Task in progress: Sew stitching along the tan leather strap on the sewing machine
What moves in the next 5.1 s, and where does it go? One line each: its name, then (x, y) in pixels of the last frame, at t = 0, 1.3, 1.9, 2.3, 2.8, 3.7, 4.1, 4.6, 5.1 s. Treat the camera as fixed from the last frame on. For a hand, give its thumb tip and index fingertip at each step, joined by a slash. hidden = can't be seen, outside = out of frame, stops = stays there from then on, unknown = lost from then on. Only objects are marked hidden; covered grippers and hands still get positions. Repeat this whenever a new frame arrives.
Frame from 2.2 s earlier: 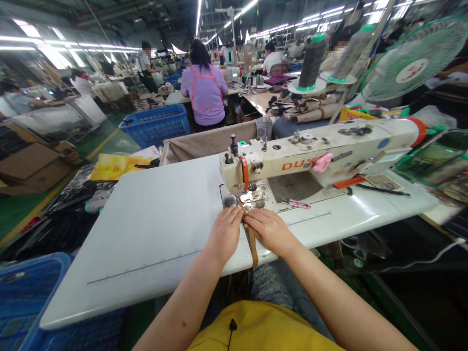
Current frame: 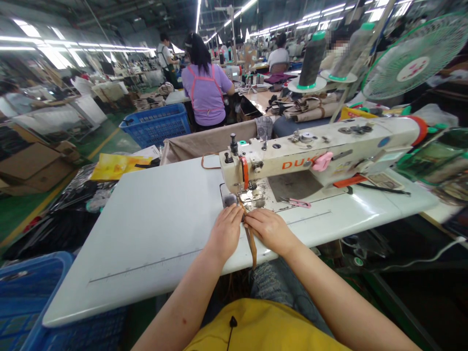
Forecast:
tan leather strap: (249, 233) (250, 234) (249, 234) (249, 233) (250, 233) (250, 232) (248, 225) (246, 223) (243, 219)
left hand: (235, 220)/(243, 209) (234, 221)/(243, 209) (235, 222)/(244, 209) (234, 221)/(243, 209) (235, 221)/(243, 209) (233, 220)/(242, 208) (225, 216)/(232, 206) (223, 216)/(225, 204) (219, 219)/(218, 209)

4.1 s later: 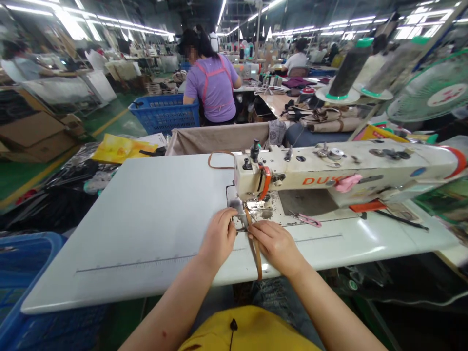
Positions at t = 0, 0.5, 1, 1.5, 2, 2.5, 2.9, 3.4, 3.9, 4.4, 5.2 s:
tan leather strap: (253, 237) (251, 234) (248, 229) (232, 236) (236, 233) (227, 240) (192, 217) (182, 238) (196, 270) (219, 258) (207, 240)
left hand: (229, 223)/(238, 213) (227, 223)/(232, 211) (222, 225)/(223, 214) (224, 220)/(222, 211) (244, 225)/(241, 217) (244, 225)/(242, 219) (187, 222)/(189, 223) (177, 250)/(180, 245) (193, 286)/(194, 280) (222, 269)/(227, 259) (210, 235)/(209, 230)
right hand: (252, 236)/(247, 229) (253, 233)/(244, 224) (252, 232)/(242, 224) (235, 243)/(223, 236) (228, 263)/(218, 260) (206, 302)/(204, 298) (241, 253)/(233, 250) (258, 219)/(254, 215) (211, 268)/(210, 272) (205, 303)/(208, 300) (256, 274)/(253, 274)

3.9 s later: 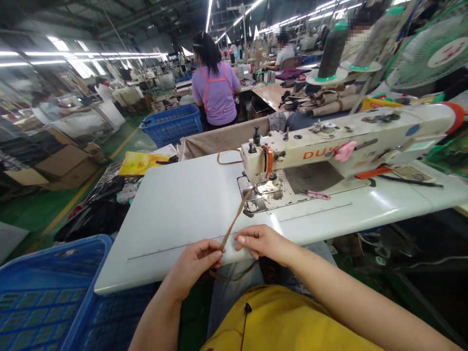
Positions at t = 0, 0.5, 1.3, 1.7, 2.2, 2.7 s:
tan leather strap: (224, 243) (241, 231) (228, 220) (232, 220) stops
left hand: (224, 252)/(223, 253) (245, 235)/(248, 232) (231, 213)/(229, 212) (235, 216)/(232, 209) (234, 211)/(230, 208) (235, 208)/(231, 210)
right hand: (236, 238)/(236, 245) (235, 263)/(237, 266) (275, 244)/(273, 246) (285, 242)/(286, 245) (283, 251)/(285, 256) (281, 270)/(285, 281)

